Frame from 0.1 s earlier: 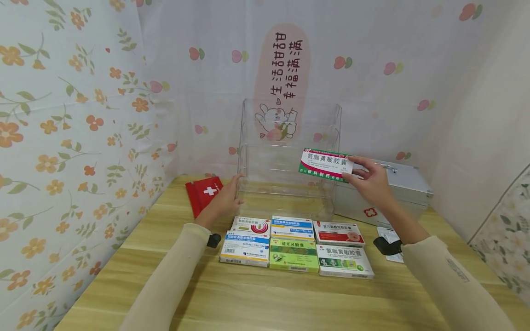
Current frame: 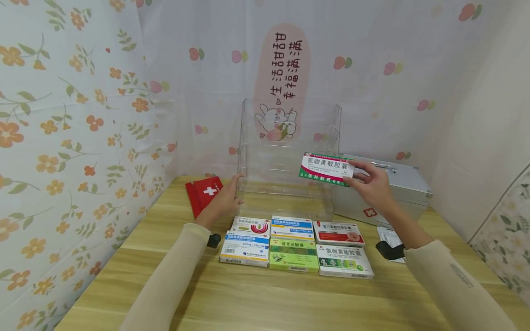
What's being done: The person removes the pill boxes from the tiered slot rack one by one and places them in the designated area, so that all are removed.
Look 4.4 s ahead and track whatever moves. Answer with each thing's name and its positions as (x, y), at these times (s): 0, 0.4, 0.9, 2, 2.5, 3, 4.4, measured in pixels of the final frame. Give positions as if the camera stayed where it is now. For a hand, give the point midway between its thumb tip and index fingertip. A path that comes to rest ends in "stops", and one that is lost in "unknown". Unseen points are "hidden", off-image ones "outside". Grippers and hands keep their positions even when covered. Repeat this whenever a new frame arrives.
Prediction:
white, green and red pill box: (326, 170) (330, 189) (336, 204) (344, 248) (348, 269) (350, 285) (351, 290)
right hand: (350, 170) (355, 188) (362, 203) (369, 242) (372, 260) (374, 273) (375, 282)

